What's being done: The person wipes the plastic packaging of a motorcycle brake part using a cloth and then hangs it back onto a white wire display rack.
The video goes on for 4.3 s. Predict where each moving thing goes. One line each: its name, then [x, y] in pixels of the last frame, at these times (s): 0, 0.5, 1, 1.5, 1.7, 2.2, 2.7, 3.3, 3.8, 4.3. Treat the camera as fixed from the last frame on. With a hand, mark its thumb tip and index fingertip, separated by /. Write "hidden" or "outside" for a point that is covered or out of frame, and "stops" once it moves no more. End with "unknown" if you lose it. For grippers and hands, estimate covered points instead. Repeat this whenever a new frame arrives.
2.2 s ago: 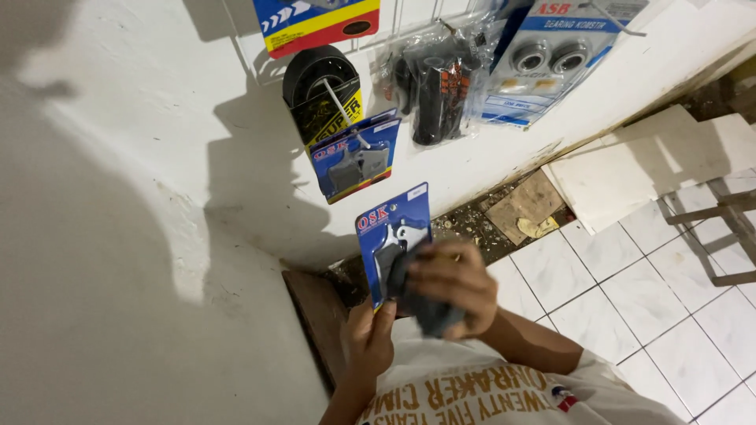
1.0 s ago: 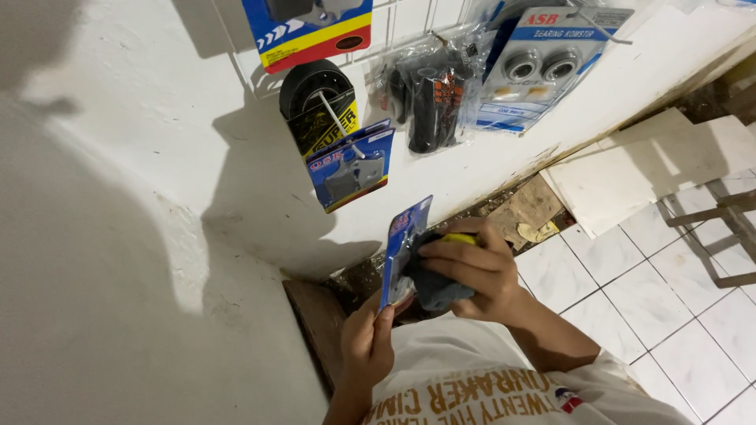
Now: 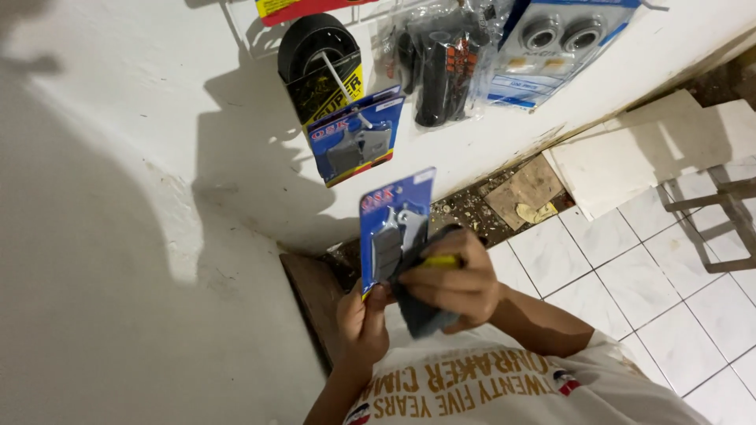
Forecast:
blue OSK brake pad package: [395, 230] [393, 227] [410, 226] [422, 212] [429, 213] [415, 217] [406, 224] [418, 220] [419, 230] [430, 234]
dark gray and yellow cloth: [425, 289] [430, 278] [439, 270] [427, 277] [436, 270] [427, 272] [430, 261] [431, 269] [430, 287] [435, 291]
left hand: [376, 289]/[387, 283] [384, 290]/[392, 276] [392, 292]/[397, 275] [394, 289]/[397, 259] [397, 287]/[400, 259] [393, 287]/[397, 259] [393, 283]/[395, 255] [398, 284]/[400, 254] [397, 285]/[400, 252] [399, 287]/[405, 258]
right hand: [429, 313]/[412, 284] [432, 300]/[420, 271] [433, 295]/[425, 268] [429, 297]/[414, 270] [440, 287]/[422, 265] [439, 285]/[418, 261] [435, 274]/[420, 249] [434, 285]/[423, 272] [428, 299]/[423, 289] [441, 307]/[427, 291]

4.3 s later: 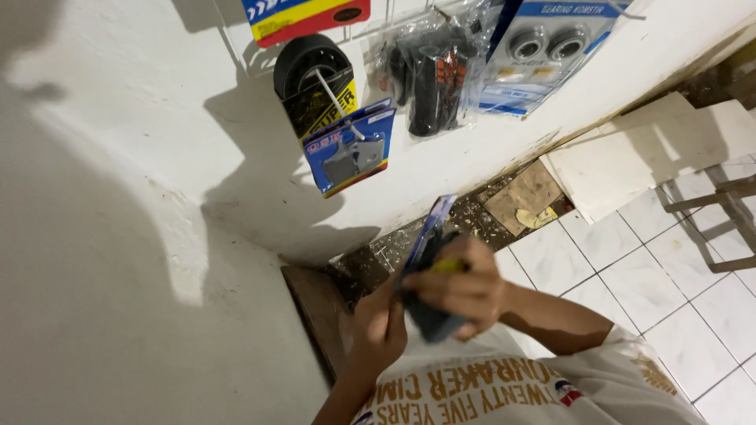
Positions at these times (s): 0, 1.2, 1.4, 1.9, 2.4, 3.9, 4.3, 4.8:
blue OSK brake pad package: [426, 240] [410, 232] [408, 239] [397, 240] [371, 235] [389, 241] [387, 253] [403, 268]
dark gray and yellow cloth: [432, 295] [419, 291] [433, 257] [431, 257] [415, 314] [426, 315] [449, 276] [479, 289]
left hand: [398, 294]/[403, 265] [390, 301]/[396, 274] [394, 300]/[399, 275] [395, 308]/[399, 284] [394, 312]/[405, 283] [392, 323]/[400, 302] [370, 320]/[387, 288] [411, 306]/[402, 287]
right hand: [439, 311]/[425, 296] [406, 314]/[409, 285] [420, 278]/[422, 250] [428, 277]/[423, 241] [396, 321]/[404, 293] [420, 323]/[413, 298] [439, 292]/[444, 255] [484, 305]/[470, 266]

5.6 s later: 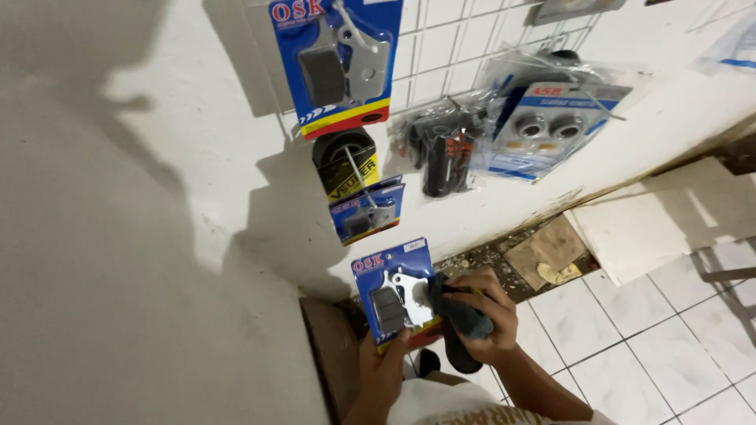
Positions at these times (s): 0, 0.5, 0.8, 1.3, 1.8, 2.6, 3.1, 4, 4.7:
blue OSK brake pad package: [398, 295] [397, 285] [400, 282] [407, 287] [409, 290] [399, 291] [364, 285] [404, 256] [406, 303]
dark gray and yellow cloth: [461, 319] [471, 302] [427, 319] [427, 334] [424, 317] [459, 302] [468, 286] [426, 305] [426, 310]
left hand: [404, 332]/[403, 320] [402, 327]/[399, 312] [407, 335]/[407, 313] [410, 343]/[407, 315] [418, 353]/[412, 334] [405, 337]/[406, 321] [377, 325]/[377, 311] [398, 334]/[397, 309] [401, 332]/[403, 308]
right hand: [446, 314]/[450, 295] [464, 307]/[463, 277] [429, 346]/[421, 312] [420, 347]/[420, 321] [421, 336]/[419, 307] [454, 293]/[456, 268] [490, 254]/[484, 264] [440, 330]/[438, 301] [414, 360]/[438, 261]

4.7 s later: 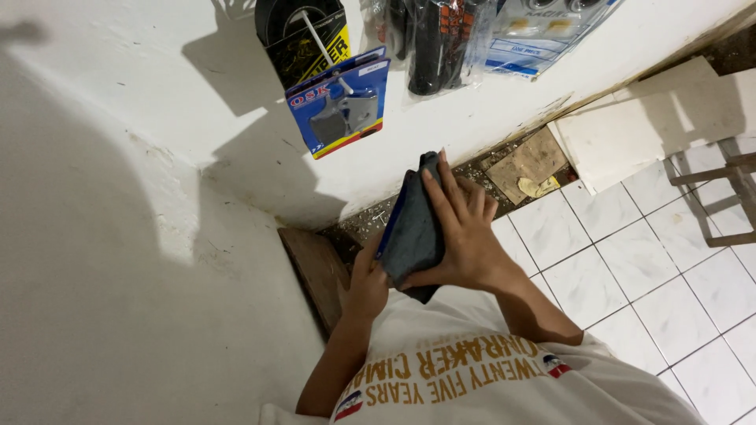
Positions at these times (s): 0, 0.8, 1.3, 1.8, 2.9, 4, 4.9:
blue OSK brake pad package: [390, 224] [386, 189] [386, 209] [385, 231] [362, 227] [388, 245] [401, 218]
dark gray and yellow cloth: [416, 230] [428, 216] [420, 210] [425, 205] [421, 217] [428, 219] [497, 175]
left hand: [386, 254]/[387, 230] [376, 235]/[383, 219] [372, 228]/[395, 218] [405, 235]/[406, 223] [373, 229]/[387, 217] [421, 246]/[418, 232] [388, 228]/[392, 230]
right hand: [403, 283]/[430, 173] [457, 196]/[466, 173] [429, 249]/[435, 192] [434, 232]/[416, 200] [419, 269]/[395, 248] [426, 240]/[461, 173] [493, 196]/[503, 180]

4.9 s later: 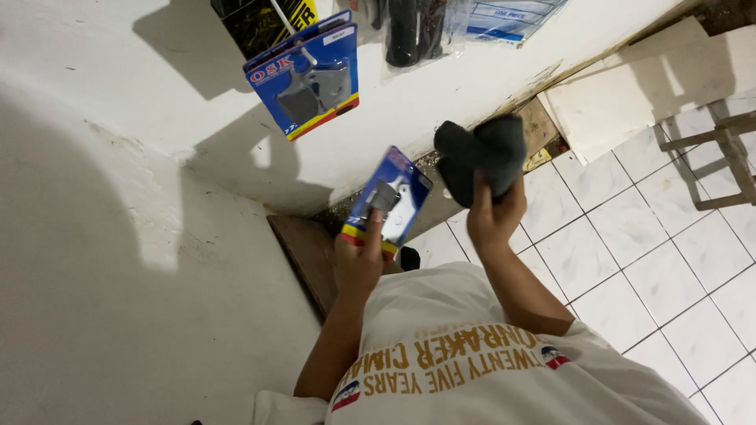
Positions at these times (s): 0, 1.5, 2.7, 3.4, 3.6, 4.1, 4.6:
blue OSK brake pad package: [387, 204] [402, 222] [397, 194] [372, 231] [380, 200] [406, 185] [385, 211]
dark gray and yellow cloth: [482, 156] [440, 221] [388, 250] [397, 210] [377, 266] [386, 246] [402, 216]
left hand: [374, 215]/[378, 216] [390, 229]/[396, 234] [365, 254]/[381, 216] [341, 252]/[372, 208] [345, 251]/[377, 212] [363, 246]/[408, 216] [340, 263]/[377, 209]
right hand: [479, 178]/[488, 160] [433, 240]/[436, 194] [394, 281]/[384, 238] [396, 238]/[394, 191] [376, 278]/[362, 254] [376, 267]/[376, 243] [394, 236]/[394, 207]

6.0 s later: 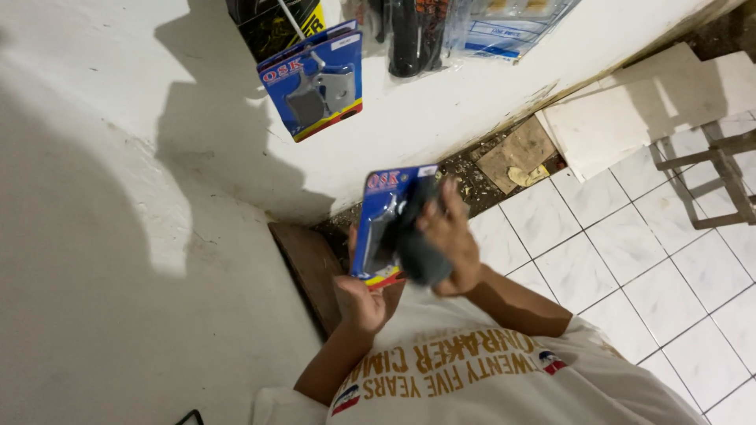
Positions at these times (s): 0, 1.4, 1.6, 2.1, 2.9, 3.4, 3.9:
blue OSK brake pad package: [387, 224] [374, 212] [392, 196] [384, 207] [400, 193] [387, 207] [386, 214]
dark gray and yellow cloth: [419, 236] [403, 252] [395, 252] [406, 239] [387, 256] [405, 232] [413, 227]
left hand: [341, 279]/[362, 227] [326, 269]/[345, 214] [340, 259]/[361, 215] [336, 267]/[346, 224] [358, 273]/[339, 246] [357, 274]/[343, 251] [349, 268]/[351, 243]
right hand: [423, 246]/[420, 224] [403, 251]/[404, 236] [394, 268]/[383, 252] [387, 257]/[397, 239] [380, 267]/[378, 259] [389, 257]/[392, 235] [396, 257]/[405, 215]

